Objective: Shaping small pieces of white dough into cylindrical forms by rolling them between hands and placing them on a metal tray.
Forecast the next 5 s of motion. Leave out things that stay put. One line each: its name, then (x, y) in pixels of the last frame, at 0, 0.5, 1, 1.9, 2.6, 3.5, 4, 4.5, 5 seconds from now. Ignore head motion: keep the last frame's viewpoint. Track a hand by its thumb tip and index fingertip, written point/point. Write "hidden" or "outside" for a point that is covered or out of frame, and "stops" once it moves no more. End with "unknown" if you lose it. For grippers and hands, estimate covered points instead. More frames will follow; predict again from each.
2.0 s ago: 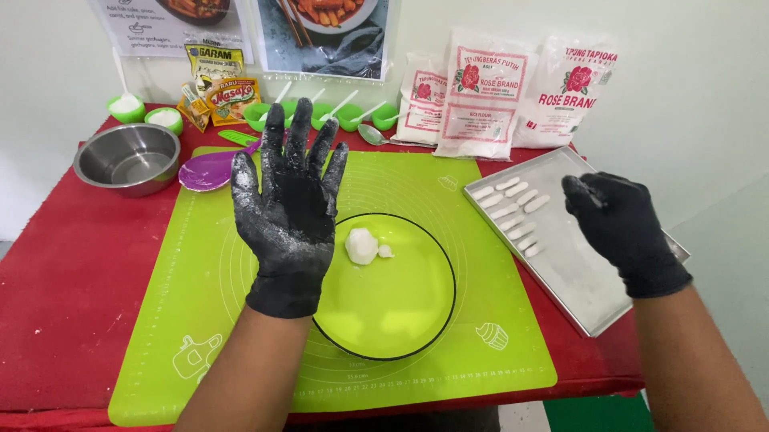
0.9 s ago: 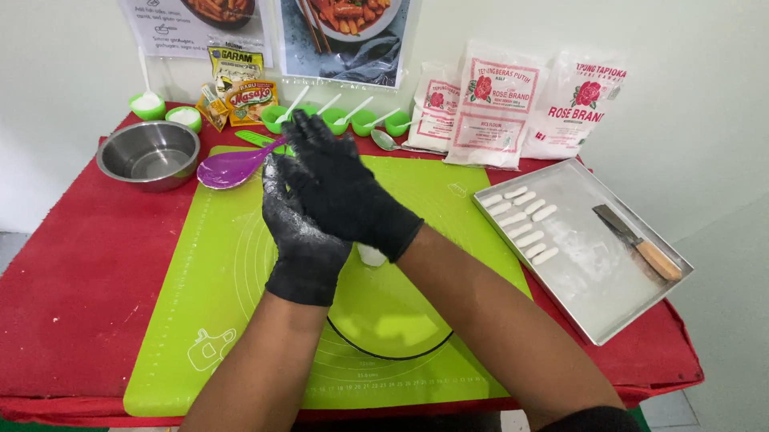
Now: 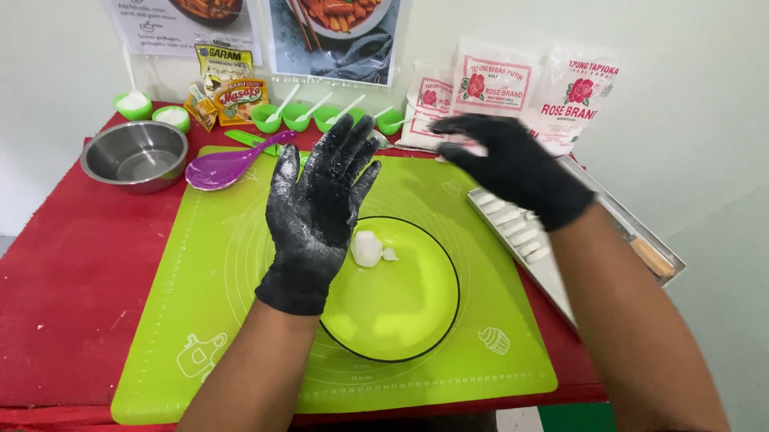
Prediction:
left hand: (290, 147)/(344, 118) (263, 142)/(288, 189) (287, 141)/(320, 141) (313, 147)/(347, 145) (377, 250)/(371, 222) (382, 260)/(373, 228) (377, 257)/(372, 232) stops
right hand: (438, 151)/(431, 130) (537, 149)/(533, 188) (387, 249)/(384, 227) (386, 263)/(386, 238) (379, 266)/(379, 241) (382, 260)/(383, 253) (386, 259)/(383, 252) (401, 260)/(399, 254) (395, 270)/(394, 256)

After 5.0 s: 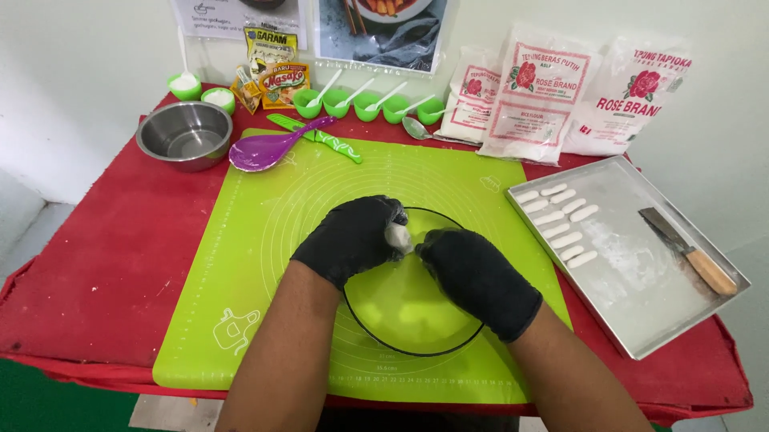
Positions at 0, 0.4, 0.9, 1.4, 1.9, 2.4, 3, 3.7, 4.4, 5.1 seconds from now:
small white dough piece: (418, 248) (420, 243) (424, 235) (429, 224) (436, 213) hidden hidden (440, 192) stops
left hand: (403, 249)/(403, 220) (402, 251)/(403, 224) (404, 252)/(404, 222) (437, 242)/(428, 189) (428, 209)/(430, 206) (431, 197)/(431, 188) (430, 199)/(431, 202) (438, 198)/(445, 189) (443, 209)/(445, 195) (442, 193)/(445, 180)
right hand: (424, 262)/(425, 248) (430, 246)/(431, 235) (421, 265)/(426, 261) (419, 234)/(425, 220) (425, 219)/(433, 191) (428, 209)/(426, 192) (418, 222)/(430, 195) (431, 207)/(445, 191) (432, 221)/(450, 204) (434, 205)/(451, 178)

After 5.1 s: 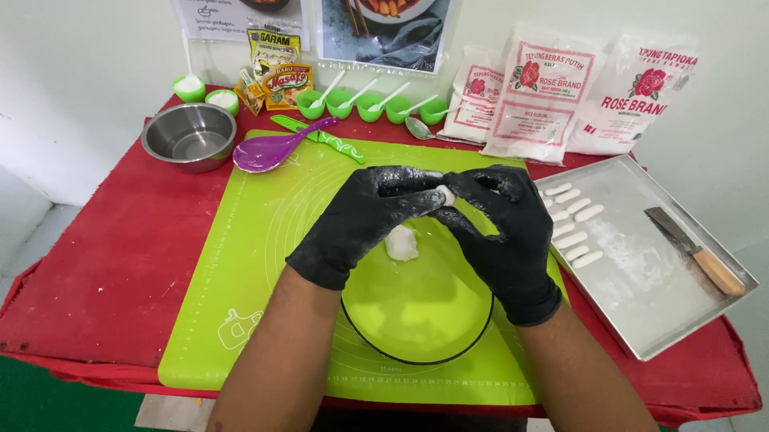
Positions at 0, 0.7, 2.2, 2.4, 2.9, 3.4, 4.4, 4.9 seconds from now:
small white dough piece: (446, 196) (441, 196) (300, 120) (301, 118) (300, 116) (268, 149) (197, 183) (192, 183)
white plastic spoon: (417, 106) (417, 106) (417, 106) (412, 106) (409, 82) (245, 78) (224, 123) (222, 123)
left hand: (444, 193)/(447, 180) (440, 192)/(443, 176) (279, 114)/(310, 110) (281, 116)/(307, 110) (285, 112)/(306, 110) (261, 148)/(273, 145) (189, 185)/(202, 183) (182, 185)/(194, 182)
right hand: (437, 205)/(453, 178) (435, 210)/(444, 179) (435, 103)/(450, 88) (431, 97)/(441, 90) (445, 72)/(443, 66) (301, 71)/(295, 65) (254, 105)/(256, 99) (255, 105)/(257, 99)

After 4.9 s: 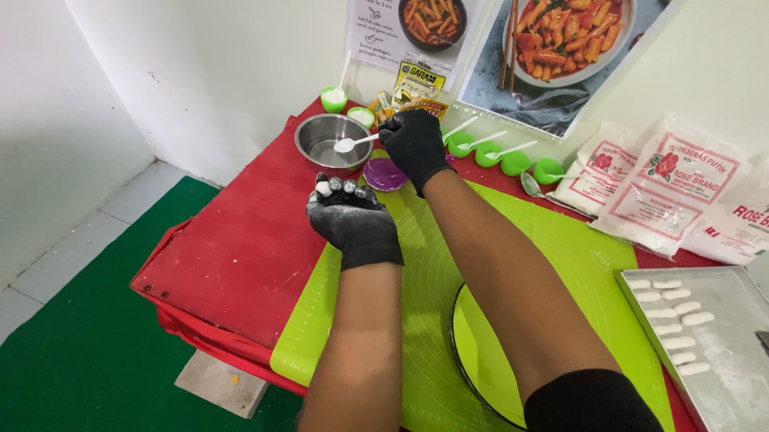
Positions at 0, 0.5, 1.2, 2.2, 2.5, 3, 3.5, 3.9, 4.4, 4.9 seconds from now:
small white dough piece: (323, 188) (324, 189) (324, 189) (325, 186) (327, 184) (327, 177) (326, 173) (331, 175) stops
white plastic spoon: (359, 140) (358, 141) (357, 143) (426, 148) (532, 231) (547, 288) (555, 289) (560, 304) (558, 314) (555, 331)
left hand: (314, 188)/(327, 188) (314, 190)/(327, 190) (314, 191)/(327, 187) (317, 181)/(328, 190) (321, 180)/(331, 192) (322, 176)/(330, 183) (320, 173)/(329, 168) (331, 178)/(334, 177) stops
right hand: (384, 129)/(385, 124) (381, 131)/(384, 127) (377, 132)/(382, 131) (464, 175)/(459, 155) (570, 245)/(564, 225) (586, 290)/(587, 277) (596, 295)/(600, 283) (614, 323)/(608, 307) (618, 334)/(607, 322) (610, 351)/(596, 336)

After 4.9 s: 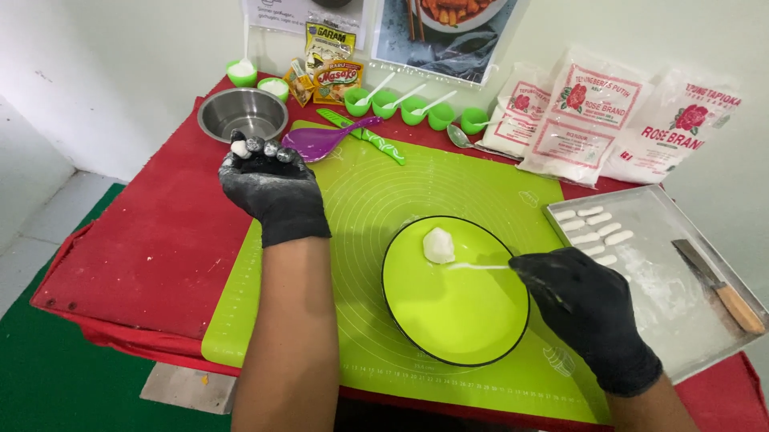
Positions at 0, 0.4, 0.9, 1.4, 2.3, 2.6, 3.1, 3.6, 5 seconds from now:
small white dough piece: (240, 149) (244, 140) (226, 142) (221, 172) (231, 171) (231, 171) (228, 168) (230, 161) (227, 157)
white plastic spoon: (481, 266) (485, 267) (419, 132) (274, 101) (277, 115) (276, 121) (277, 102) (435, 142) (473, 266)
left hand: (240, 150)/(243, 151) (238, 142)/(242, 144) (225, 137)/(226, 123) (212, 163)/(228, 165) (226, 165)/(237, 171) (226, 166)/(237, 172) (225, 163)/(236, 173) (223, 156)/(236, 168) (232, 155)/(230, 160)
right hand: (530, 275)/(516, 263) (532, 268)/(522, 260) (457, 132)/(457, 122) (292, 83)/(296, 78) (297, 95)/(298, 92) (296, 101)/(298, 100) (303, 90)/(307, 89) (483, 154)/(468, 151) (515, 269)/(510, 256)

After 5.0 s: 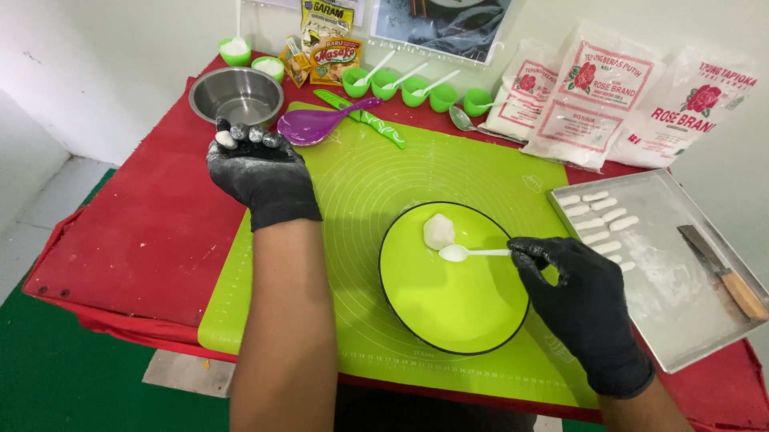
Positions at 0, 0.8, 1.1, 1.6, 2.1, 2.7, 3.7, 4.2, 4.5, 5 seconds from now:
small white dough piece: (225, 139) (224, 128) (223, 127) (221, 124) (219, 121) (249, 94) (510, 184) (480, 191) (462, 195) (433, 202)
white plastic spoon: (476, 252) (486, 255) (486, 184) (311, 80) (459, 60) (466, 95) (484, 95) stops
left hand: (230, 137)/(227, 142) (224, 129)/(227, 133) (216, 111)/(216, 111) (211, 112)/(221, 104) (205, 123)/(227, 111) (243, 89)/(252, 87) (479, 162)/(481, 173) (495, 209)/(493, 198) (456, 130)/(506, 133) (392, 118)/(459, 98)
right hand: (518, 255)/(514, 242) (536, 269)/(524, 257) (539, 186)/(538, 177) (346, 78)/(348, 69) (489, 58)/(491, 58) (504, 69)/(508, 69) (497, 189)/(509, 173) (482, 212)/(493, 194) (480, 202)/(477, 186) (439, 230)/(430, 212)

